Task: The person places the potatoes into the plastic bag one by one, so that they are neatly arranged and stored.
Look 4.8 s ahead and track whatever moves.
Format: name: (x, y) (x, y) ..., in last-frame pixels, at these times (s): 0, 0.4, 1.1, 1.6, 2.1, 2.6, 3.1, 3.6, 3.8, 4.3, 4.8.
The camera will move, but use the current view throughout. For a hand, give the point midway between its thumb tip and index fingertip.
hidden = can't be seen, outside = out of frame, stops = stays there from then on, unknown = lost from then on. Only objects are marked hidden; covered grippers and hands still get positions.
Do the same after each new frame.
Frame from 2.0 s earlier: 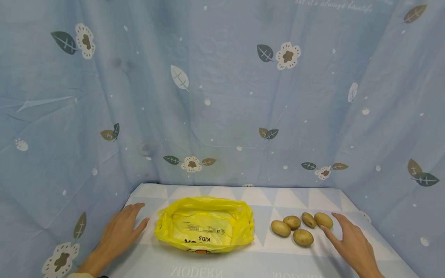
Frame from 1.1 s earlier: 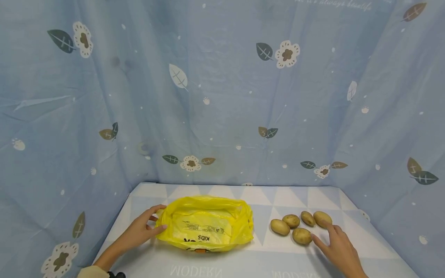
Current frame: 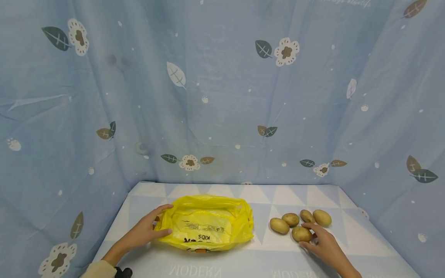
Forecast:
yellow-brown potato: (301, 235) (301, 235) (302, 235) (300, 231) (291, 226) (279, 221) (267, 216) (254, 212) (249, 210) (236, 209) (222, 209)
right hand: (299, 236) (296, 235) (297, 236) (296, 230) (285, 225) (273, 219) (261, 216) (249, 212) (244, 211) (229, 210) (215, 211)

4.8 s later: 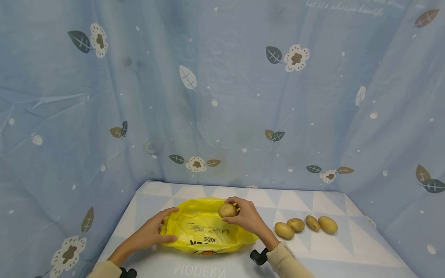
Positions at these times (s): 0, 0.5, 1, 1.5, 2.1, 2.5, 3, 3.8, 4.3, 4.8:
yellow-brown potato: (228, 211) (213, 212) (203, 215) (199, 216) stops
right hand: (221, 212) (207, 213) (197, 216) (193, 218) (192, 219) (192, 219) (203, 215) (245, 205) (269, 206) (293, 214)

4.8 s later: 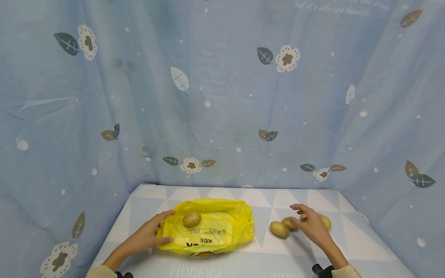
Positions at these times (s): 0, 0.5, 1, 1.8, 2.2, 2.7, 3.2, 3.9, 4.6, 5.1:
yellow-brown potato: (325, 222) (325, 222) (323, 222) (322, 221) (322, 222) (325, 219) (319, 215) (304, 210) (287, 208) (277, 209)
right hand: (287, 212) (307, 217) (318, 220) (319, 220) (320, 220) (321, 217) (316, 214) (300, 210) (283, 208) (273, 207)

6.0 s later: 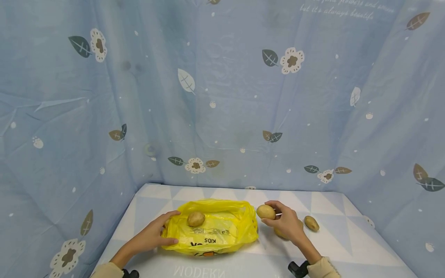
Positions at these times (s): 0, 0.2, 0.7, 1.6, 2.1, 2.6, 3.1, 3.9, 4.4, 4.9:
yellow-brown potato: (266, 212) (262, 213) (251, 215) (230, 219) (220, 221) (213, 224) (207, 224) (200, 229) (197, 233) (197, 233)
right hand: (262, 213) (258, 213) (247, 215) (225, 219) (216, 222) (208, 225) (202, 226) (195, 231) (191, 235) (197, 230)

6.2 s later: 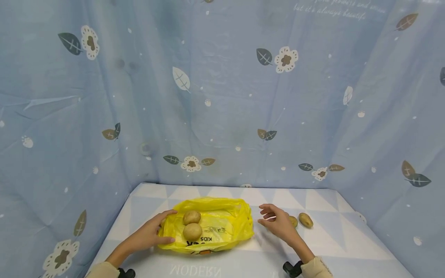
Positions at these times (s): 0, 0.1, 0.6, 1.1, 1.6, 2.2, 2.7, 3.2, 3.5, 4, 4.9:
yellow-brown potato: (278, 228) (278, 228) (278, 228) (278, 228) (276, 226) (276, 219) (271, 217) (265, 215) (260, 213) (251, 213) (233, 213)
right hand: (257, 214) (261, 215) (274, 220) (274, 228) (272, 227) (272, 219) (267, 217) (261, 215) (257, 214) (247, 213) (228, 214)

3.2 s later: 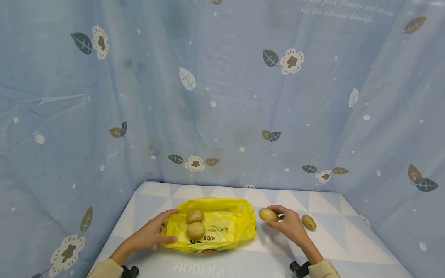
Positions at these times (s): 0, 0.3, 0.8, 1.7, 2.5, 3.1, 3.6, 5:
yellow-brown potato: (268, 215) (264, 214) (255, 213) (236, 213) (221, 213) (214, 215) stops
right hand: (264, 215) (260, 215) (250, 214) (232, 214) (216, 214) (209, 216) (209, 217) (255, 206)

